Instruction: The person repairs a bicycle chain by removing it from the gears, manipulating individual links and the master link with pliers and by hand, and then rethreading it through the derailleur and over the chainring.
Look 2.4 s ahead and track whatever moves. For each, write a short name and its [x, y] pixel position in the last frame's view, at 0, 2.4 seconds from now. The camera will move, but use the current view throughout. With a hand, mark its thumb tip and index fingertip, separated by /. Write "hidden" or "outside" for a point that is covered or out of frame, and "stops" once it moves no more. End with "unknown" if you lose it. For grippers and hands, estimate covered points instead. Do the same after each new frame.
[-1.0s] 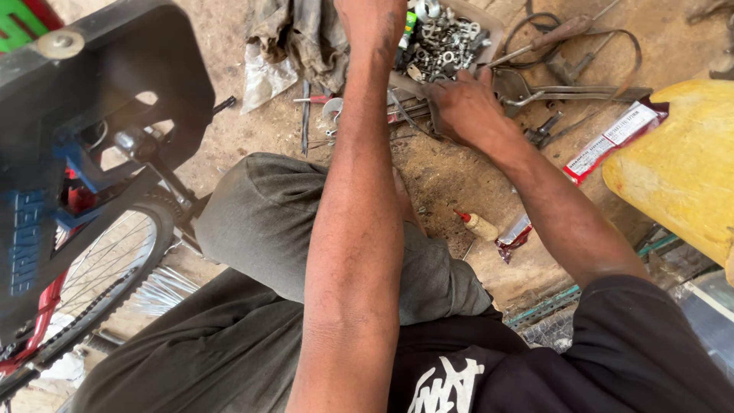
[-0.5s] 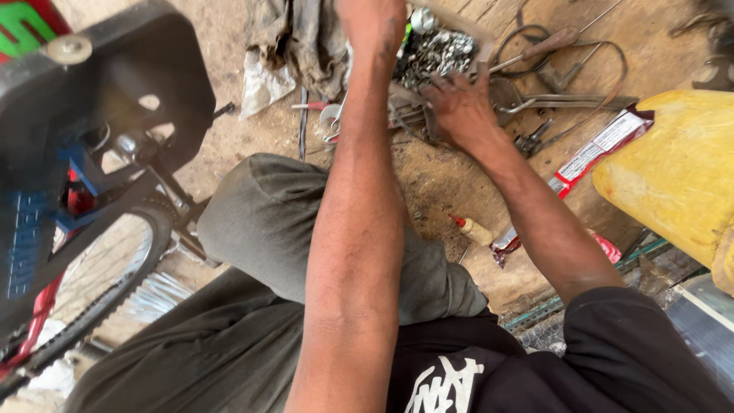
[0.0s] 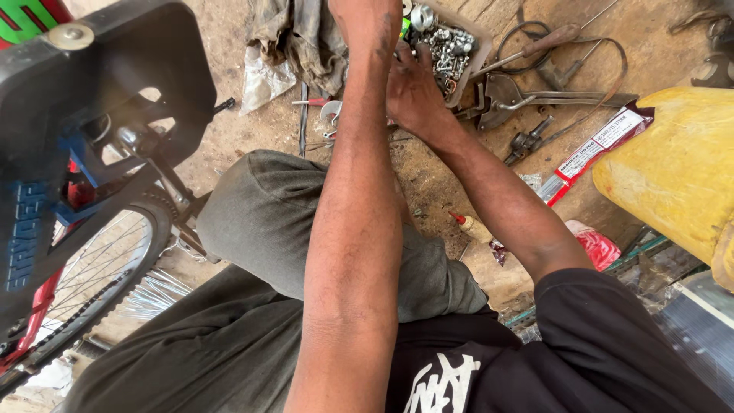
small green box: [405, 28] [470, 35]
plastic tub of nuts and bolts: [443, 56] [434, 39]
right hand: [377, 83]/[372, 56] [450, 76]/[453, 72]

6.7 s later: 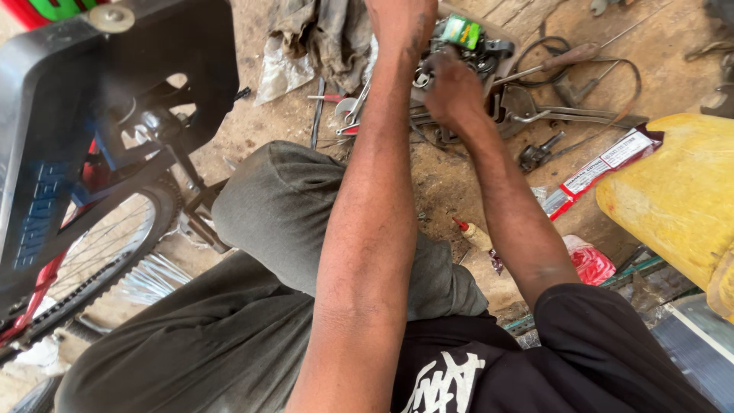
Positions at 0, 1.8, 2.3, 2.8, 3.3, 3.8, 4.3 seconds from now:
plastic tub of nuts and bolts: [466, 62] [487, 115] [487, 115] [487, 115] [487, 115] [487, 115] hidden
right hand: [435, 82]/[431, 65] [393, 186]/[397, 179] [419, 230]/[421, 222] [426, 233]/[427, 223] [461, 204]/[464, 191] [493, 245]/[491, 236] [175, 359]/[150, 345]

